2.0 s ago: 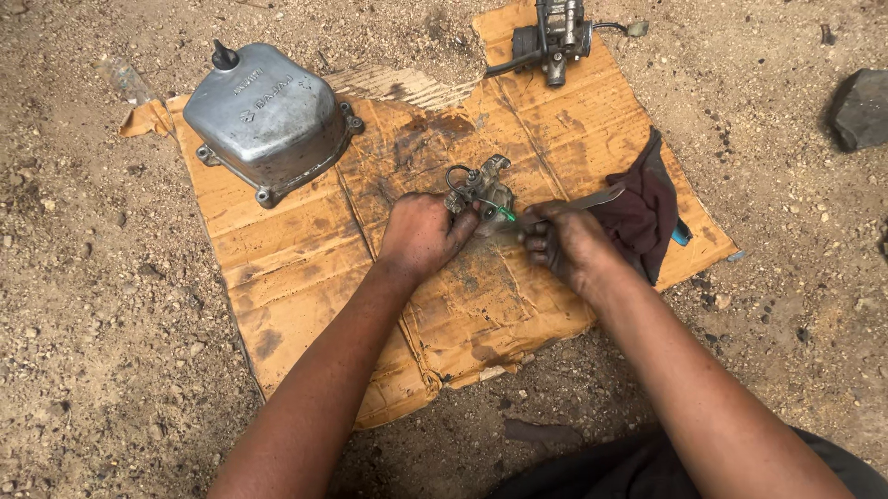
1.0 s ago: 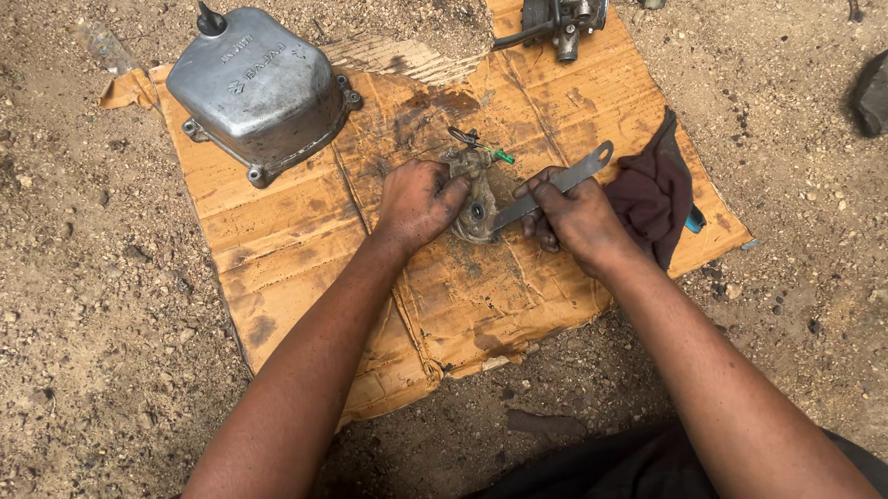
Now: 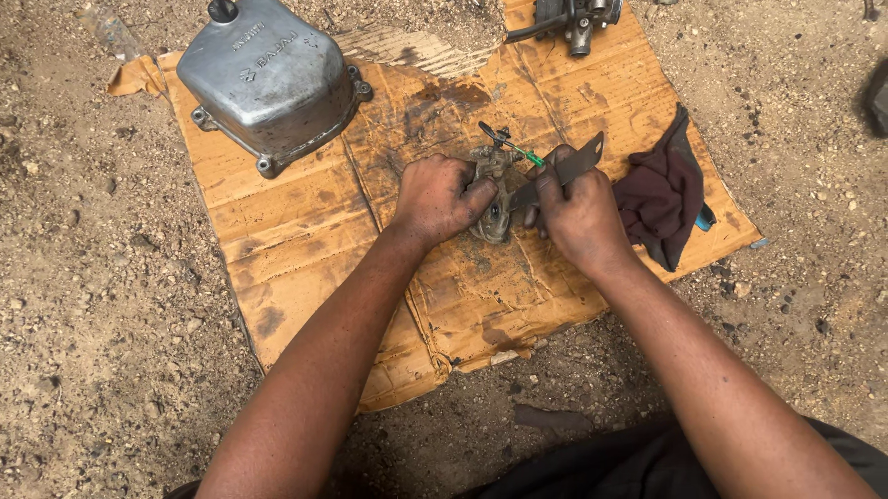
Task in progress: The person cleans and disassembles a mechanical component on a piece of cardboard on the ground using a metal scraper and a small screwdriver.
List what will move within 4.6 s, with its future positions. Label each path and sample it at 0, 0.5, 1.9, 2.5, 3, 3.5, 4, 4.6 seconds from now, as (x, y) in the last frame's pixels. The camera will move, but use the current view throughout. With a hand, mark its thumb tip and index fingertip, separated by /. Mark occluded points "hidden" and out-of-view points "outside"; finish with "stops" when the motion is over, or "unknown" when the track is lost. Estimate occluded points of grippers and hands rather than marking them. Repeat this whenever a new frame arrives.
grimy metal housing with green wire connector: (493, 197) (497, 201) (494, 194) (494, 183) (473, 216) (512, 189) (500, 195) (508, 197)
flat metal scraper blade: (558, 175) (560, 175) (580, 184) (595, 210) (608, 232) (538, 235) (520, 233) hidden
left hand: (491, 187)/(466, 197) (494, 186)/(467, 196) (488, 173)/(466, 193) (484, 157)/(464, 177) (468, 192)/(446, 203) (499, 191)/(481, 179) (465, 174)/(466, 196) (484, 189)/(482, 184)
right hand: (542, 177)/(541, 191) (534, 174)/(536, 186) (552, 182)/(534, 174) (639, 210)/(628, 122) (604, 207)/(586, 187) (535, 249)/(528, 223) (513, 246)/(509, 232) (498, 247)/(504, 250)

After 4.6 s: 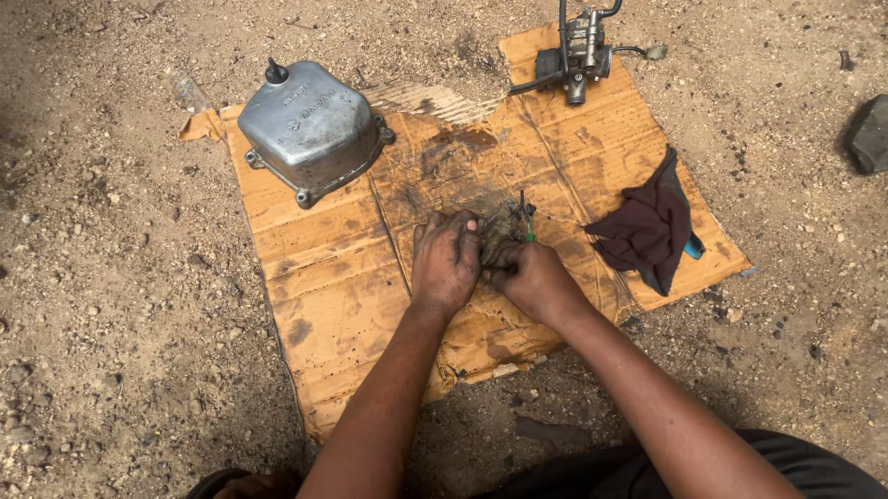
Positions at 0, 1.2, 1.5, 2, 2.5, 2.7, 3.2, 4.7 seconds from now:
left hand: (471, 225)/(473, 221) (473, 225)/(475, 221) (470, 225)/(473, 221) (472, 221)/(475, 220) (473, 222)/(476, 221) (475, 222)/(479, 222) (473, 220)/(477, 225) (438, 192)/(466, 200)
right hand: (486, 277)/(493, 281) (492, 274)/(493, 268) (483, 273)/(486, 283) (482, 279)/(490, 285) (486, 281)/(493, 288) (489, 273)/(493, 275) (499, 271)/(494, 267) (571, 190)/(549, 214)

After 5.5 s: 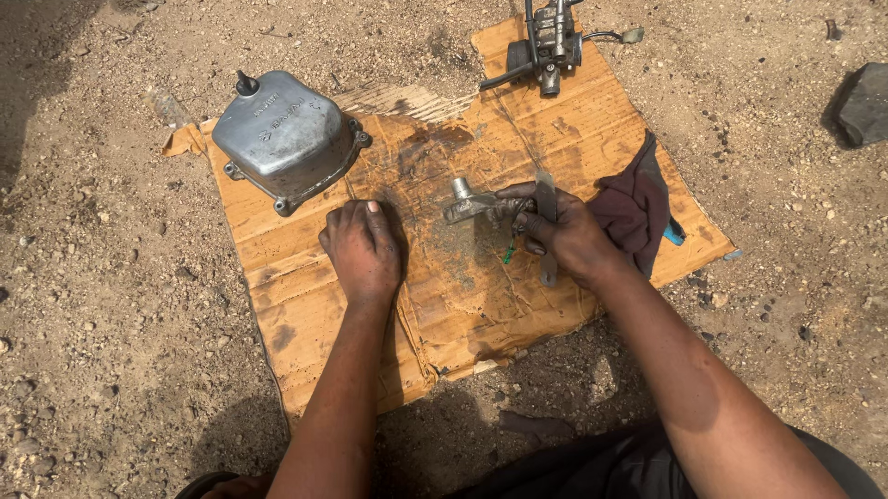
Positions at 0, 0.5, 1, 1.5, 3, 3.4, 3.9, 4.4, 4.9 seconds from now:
grimy metal housing with green wire connector: (486, 207) (496, 217) (509, 199) (502, 205) (488, 203) (488, 197) (479, 200) (493, 203) (502, 207)
flat metal scraper blade: (547, 226) (547, 238) (564, 224) (572, 237) hidden hidden hidden hidden hidden
left hand: (369, 207)/(374, 210) (379, 202)/(382, 206) (378, 200)/(383, 205) (494, 208)/(486, 188) (464, 200)/(478, 184) (458, 192)/(475, 176) (451, 194)/(467, 178) (465, 204)/(480, 186) (472, 209)/(488, 193)
right hand: (521, 224)/(505, 202) (527, 207)/(529, 206) (544, 200)/(538, 204) (559, 170)/(552, 189) (505, 238)/(518, 246) (496, 245)/(506, 249) (501, 227)/(516, 244) (501, 231)/(513, 245) (498, 244)/(506, 245)

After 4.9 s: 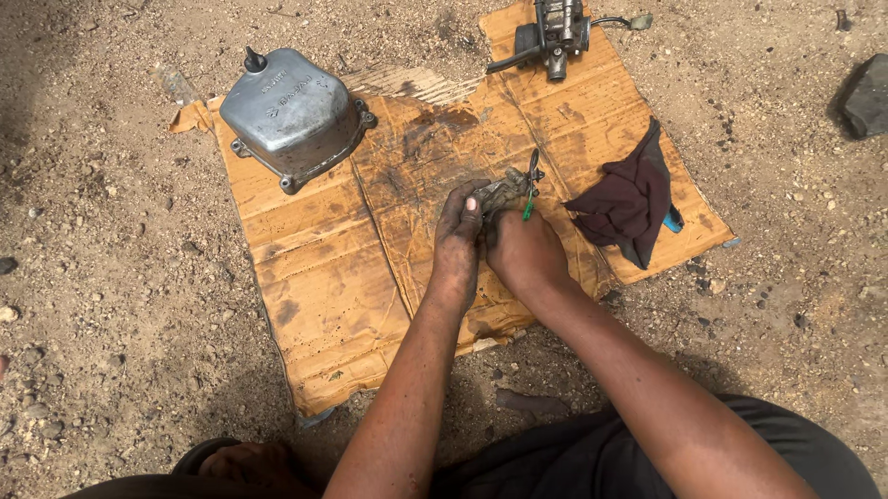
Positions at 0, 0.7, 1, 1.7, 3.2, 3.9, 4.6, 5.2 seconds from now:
grimy metal housing with green wire connector: (499, 193) (491, 190) (461, 182) (481, 188) (463, 184) (468, 186) (471, 186) (475, 184)
flat metal scraper blade: hidden hidden (578, 204) (534, 219) (491, 198) (575, 252) (493, 220) (489, 218)
left hand: (470, 194)/(486, 179) (462, 190)/(478, 173) (426, 186)/(447, 170) (497, 199)/(476, 151) (450, 131)/(490, 143) (460, 132)/(499, 144) stops
right hand: (495, 230)/(503, 231) (494, 231)/(501, 232) (536, 194)/(546, 190) (506, 179)/(498, 184) (504, 216)/(496, 199) (509, 236)/(502, 222) (507, 235)/(510, 229) (499, 238)/(506, 232)

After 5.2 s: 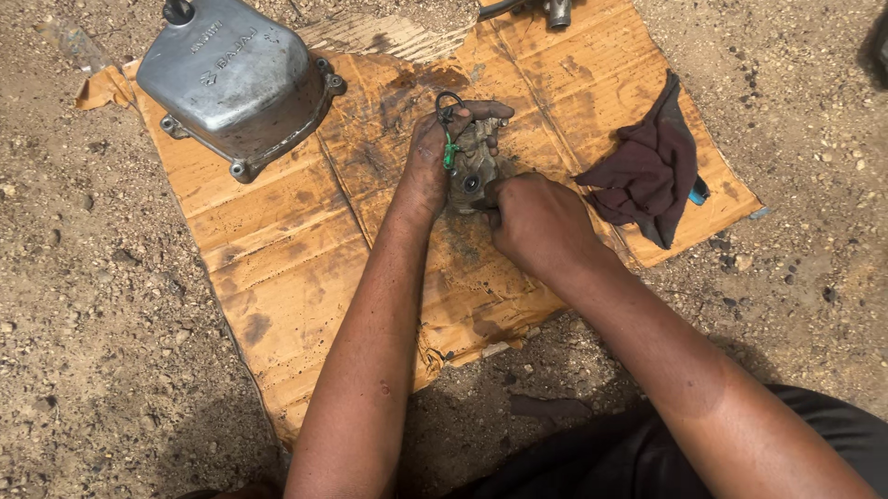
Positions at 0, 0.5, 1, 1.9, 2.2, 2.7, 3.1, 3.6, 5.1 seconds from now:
flat metal scraper blade: (486, 204) (484, 208) (492, 196) (603, 204) (606, 198) (609, 189) (612, 181) (599, 213) (606, 208)
left hand: (463, 110)/(499, 116) (463, 116)/(500, 122) (470, 116)/(500, 118) (462, 117)/(501, 115) (471, 118)/(504, 117) stops
right hand: (498, 227)/(504, 219) (495, 226)/(496, 214) (504, 213)/(506, 204) (526, 205)/(522, 200) (480, 220)/(486, 216) (490, 220)/(491, 213) (531, 189)/(509, 159) (517, 202)/(517, 204) (527, 190)/(526, 189)

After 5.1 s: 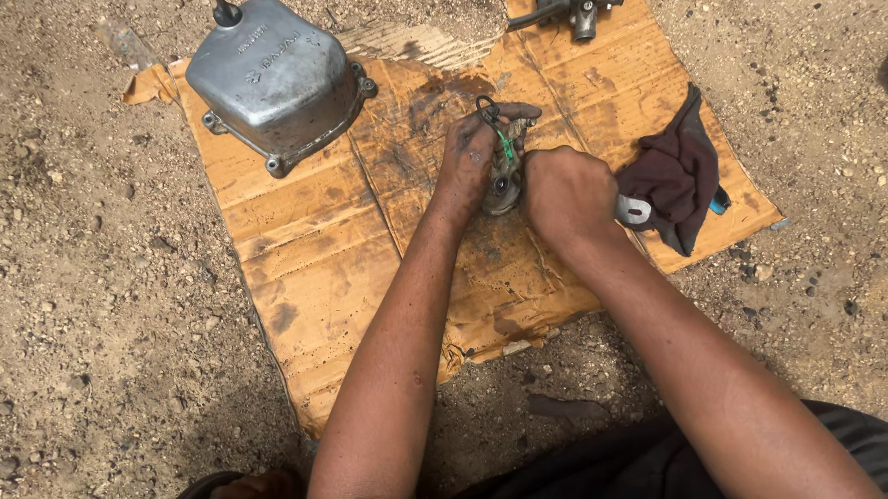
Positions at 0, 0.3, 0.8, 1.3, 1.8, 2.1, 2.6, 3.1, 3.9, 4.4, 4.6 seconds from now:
grimy metal housing with green wire connector: (504, 169) (502, 172) (503, 180) (492, 180) (488, 181) (515, 150) (508, 170) (506, 162) (507, 160) (512, 167) (519, 173)
flat metal scraper blade: (627, 208) (625, 211) (627, 217) (612, 150) (591, 190) (551, 179) (540, 190) (513, 196) (516, 186) (536, 186) hidden
left hand: (502, 118)/(530, 116) (499, 119)/(530, 116) (500, 125)/(530, 119) (515, 124)/(509, 141) (529, 152)/(498, 103) (519, 218)/(480, 120) (496, 211)/(476, 145) (503, 214)/(470, 134) (494, 193)/(460, 141) (514, 203)/(473, 150) (518, 209)/(483, 149)
right hand: (548, 189)/(547, 188) (538, 189)/(539, 184) (532, 203)/(536, 201) (576, 173)/(561, 157) (589, 200)/(582, 174) (579, 192)/(560, 174) (564, 197)/(549, 183) (530, 208)/(520, 192) (529, 195)/(520, 187) (548, 194)/(549, 183) (548, 208)/(543, 202)

